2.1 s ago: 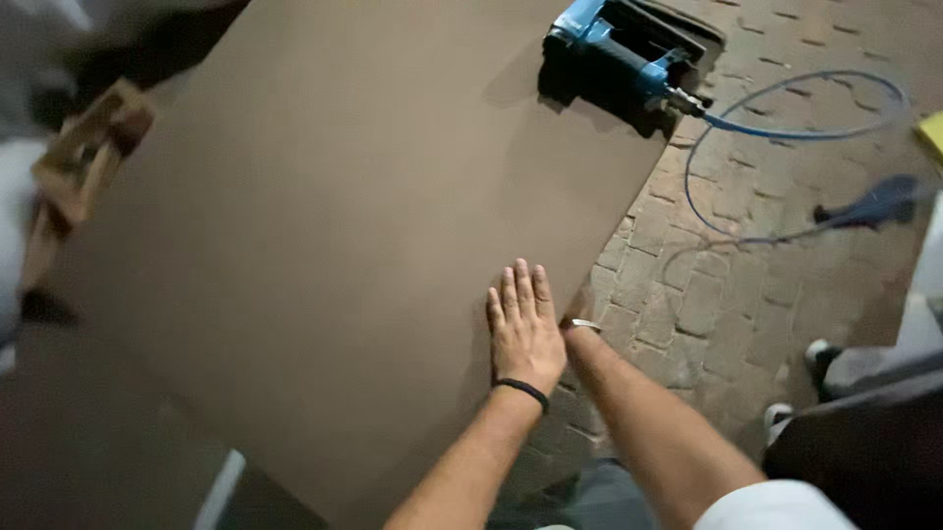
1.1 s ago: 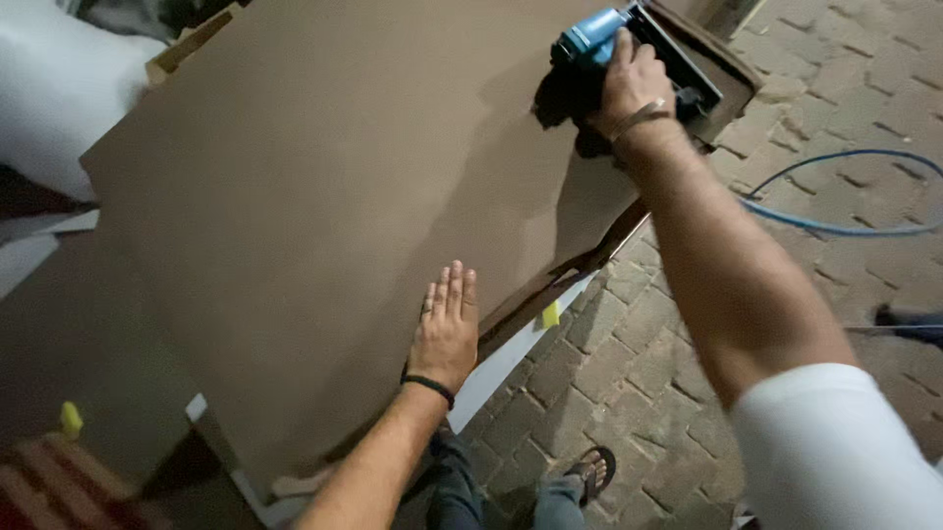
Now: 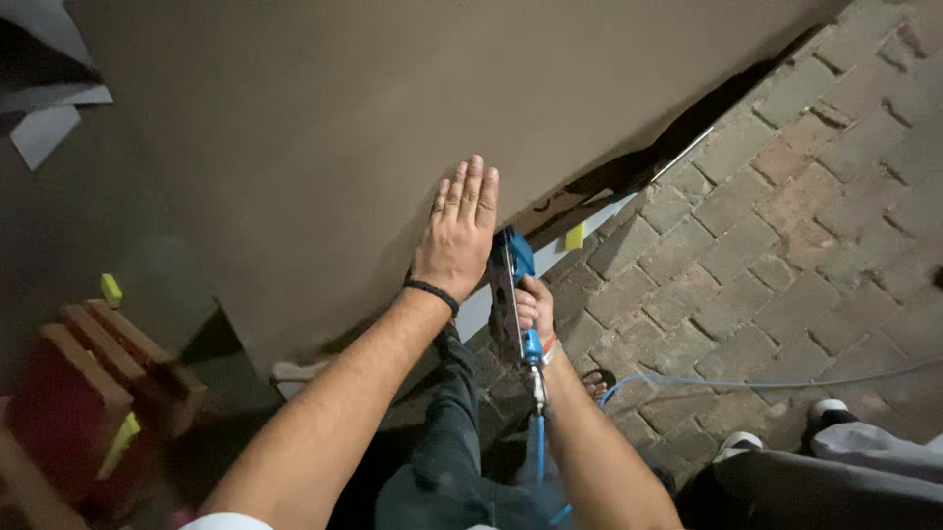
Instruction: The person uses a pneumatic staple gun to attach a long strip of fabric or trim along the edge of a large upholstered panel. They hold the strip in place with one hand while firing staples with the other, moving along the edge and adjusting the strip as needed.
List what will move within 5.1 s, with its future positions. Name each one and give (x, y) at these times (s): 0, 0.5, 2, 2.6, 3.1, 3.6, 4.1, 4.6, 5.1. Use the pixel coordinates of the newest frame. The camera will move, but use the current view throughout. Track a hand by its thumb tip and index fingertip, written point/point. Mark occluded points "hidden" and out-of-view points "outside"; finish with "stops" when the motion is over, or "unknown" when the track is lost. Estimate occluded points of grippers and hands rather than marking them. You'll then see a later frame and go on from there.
blue pneumatic staple gun with air hose: (516, 291) (549, 285) outside outside outside outside outside (908, 81) (761, 135)
left hand: (479, 218)/(488, 168) (482, 218)/(489, 169) (647, 115)/(648, 94) (668, 112)/(662, 114) (687, 98)/(699, 11) (652, 96)/(700, 7) (649, 113)/(648, 86) (634, 104)/(682, 13) (620, 98)/(670, 12)
right hand: (530, 274)/(537, 303) (577, 267)/(554, 275) (717, 80)/(701, 57) (695, 107)/(703, 83) (684, 111)/(704, 101) (655, 163)/(662, 154) (600, 8)/outside (836, 82)/(851, 53) (726, 141)/(716, 150)

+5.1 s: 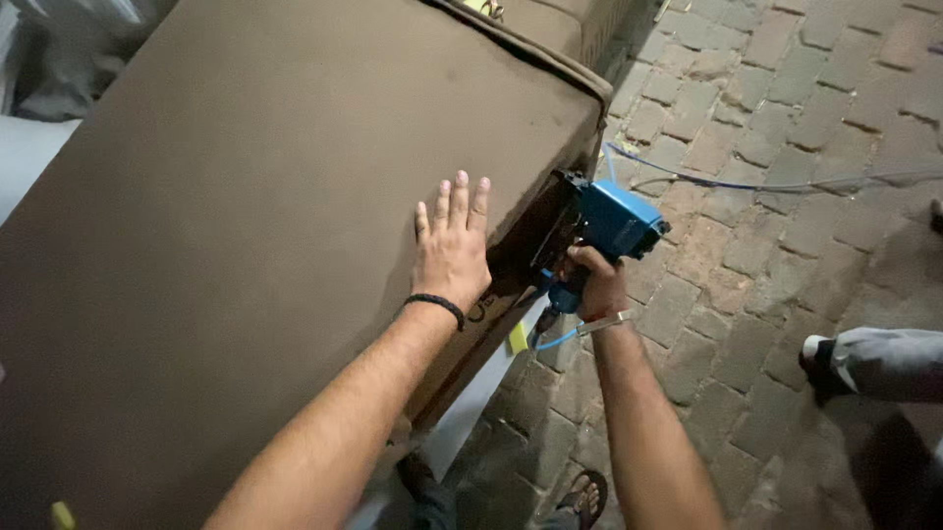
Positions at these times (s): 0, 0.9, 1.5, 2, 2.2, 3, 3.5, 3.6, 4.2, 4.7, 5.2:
blue pneumatic staple gun with air hose: (594, 243) (551, 321) (490, 328) (434, 392) (427, 394) (305, 324) stops
left hand: (471, 243)/(480, 179) (461, 245)/(476, 177) (383, 351)/(380, 288) (352, 378)/(346, 321) (306, 408)/(310, 358) outside outside outside outside outside outside
right hand: (576, 249)/(572, 256) (563, 305)/(540, 301) (511, 306)/(511, 334) (453, 371)/(455, 401) (441, 370)/(442, 399) (256, 450)/(218, 420) (233, 524)/(243, 525) outside/(247, 529) outside outside/(272, 524) outside

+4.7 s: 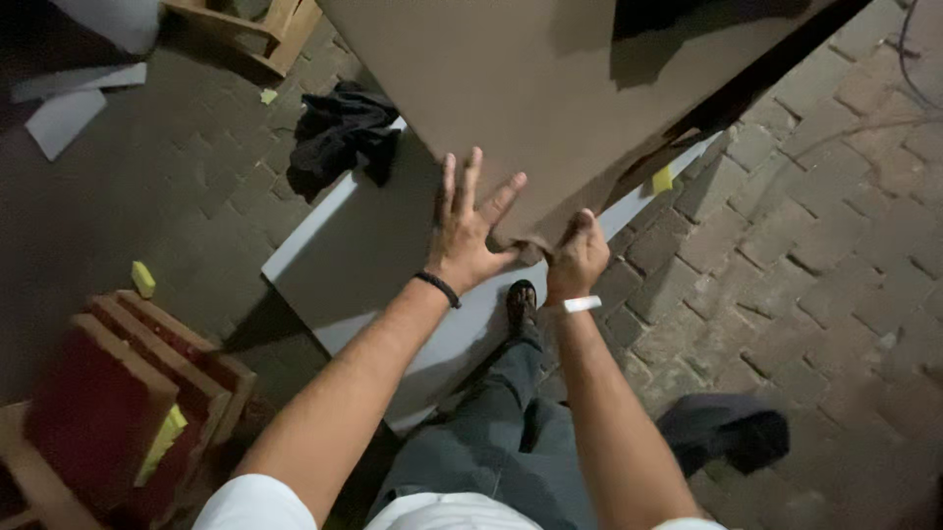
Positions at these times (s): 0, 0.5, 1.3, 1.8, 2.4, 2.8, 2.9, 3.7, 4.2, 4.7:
blue pneumatic staple gun with air hose: outside outside outside (688, 29) (626, 241) (578, 263) (576, 266) (571, 270) (633, 270) (733, 258)
left hand: (531, 255)/(523, 181) (530, 260)/(535, 197) (527, 237)/(526, 167) (496, 233)/(518, 173) (512, 232)/(525, 167) (523, 228)/(526, 167) (525, 229)/(526, 168) (510, 225)/(523, 166) (540, 244)/(530, 169) (644, 166)/(649, 86)
right hand: (586, 213)/(563, 217) (554, 251)/(549, 253) (682, 127)/(692, 112) (660, 76)/outside (606, 245)/(615, 239) (570, 274)/(583, 258) (565, 276)/(574, 264) (560, 280)/(567, 261) (613, 279)/(631, 265) (744, 233)/(732, 240)

